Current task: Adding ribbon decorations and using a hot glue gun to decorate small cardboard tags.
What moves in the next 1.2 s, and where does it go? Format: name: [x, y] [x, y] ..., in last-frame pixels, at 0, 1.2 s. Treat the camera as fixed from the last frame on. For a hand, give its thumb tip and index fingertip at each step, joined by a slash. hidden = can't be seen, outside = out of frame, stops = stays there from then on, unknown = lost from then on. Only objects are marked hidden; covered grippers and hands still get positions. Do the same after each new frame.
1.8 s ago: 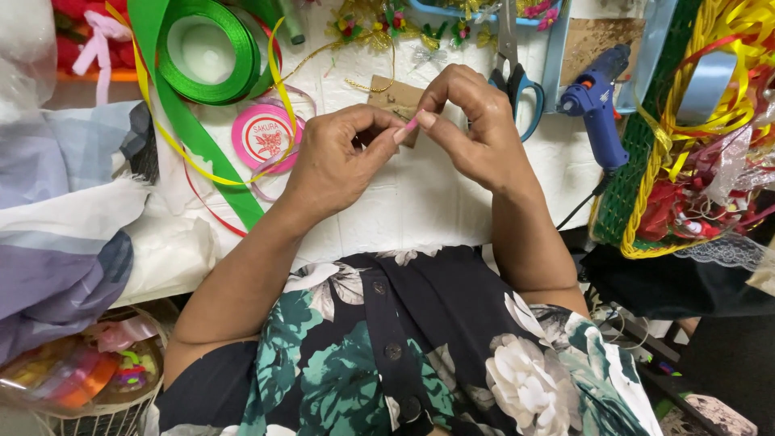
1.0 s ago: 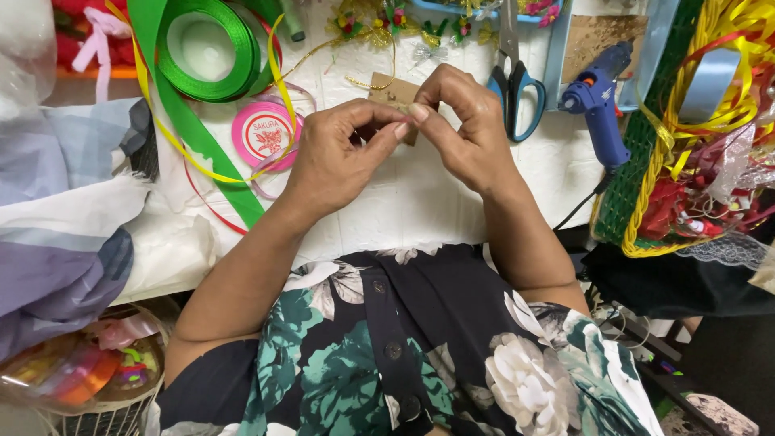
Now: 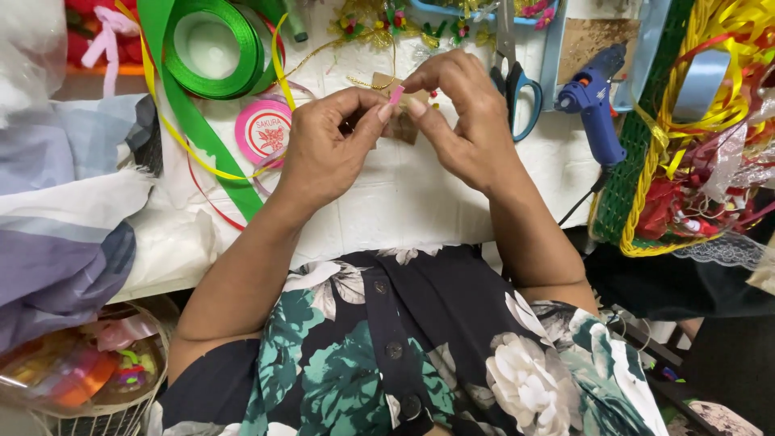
right hand: [411, 97]/[410, 91] [471, 69]/[458, 71]

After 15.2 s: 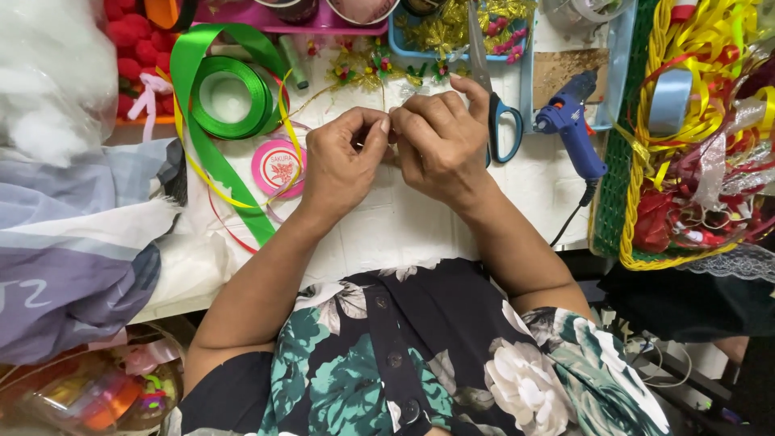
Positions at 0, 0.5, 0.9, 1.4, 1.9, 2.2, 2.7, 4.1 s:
right hand: [403, 114]/[395, 117] [393, 127]/[386, 113] [397, 121]/[392, 121] [398, 117]/[394, 124] stops

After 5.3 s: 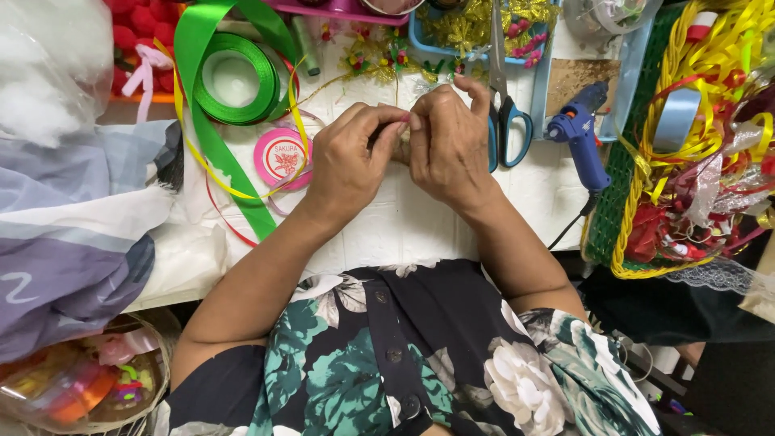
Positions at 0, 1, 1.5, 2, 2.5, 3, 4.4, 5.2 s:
left hand: [398, 122]/[404, 114] [385, 121]/[390, 124] [386, 111]/[394, 119] [393, 113]/[403, 116] [403, 121]/[412, 121] [396, 122]/[402, 124] [406, 133]/[409, 131] [397, 126]/[402, 129]
right hand: [422, 112]/[418, 119] [402, 112]/[400, 116] [415, 119]/[395, 105] [419, 114]/[406, 103] [419, 116]/[417, 121] [407, 116]/[408, 128] [425, 121]/[422, 133] [420, 117]/[414, 129]

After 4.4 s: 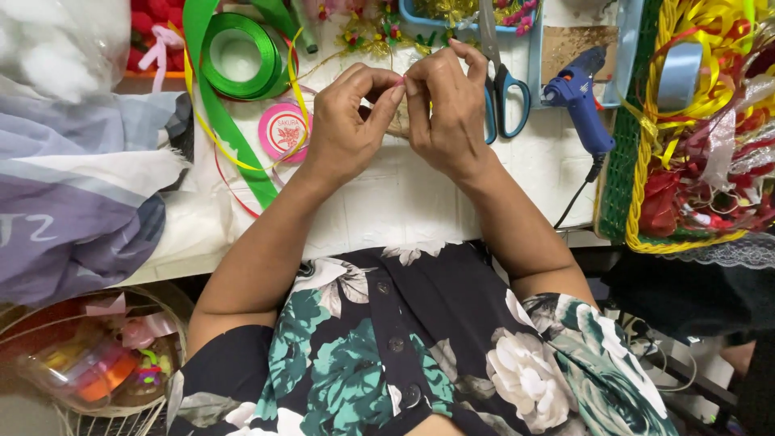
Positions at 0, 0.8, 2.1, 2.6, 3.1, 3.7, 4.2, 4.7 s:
left hand: [396, 87]/[400, 87] [389, 84]/[395, 89] [384, 78]/[392, 83] [401, 95]/[408, 101] stops
right hand: [415, 77]/[412, 87] [411, 74]/[405, 86] [408, 83]/[396, 63] [404, 91]/[407, 92] [412, 88]/[405, 86] stops

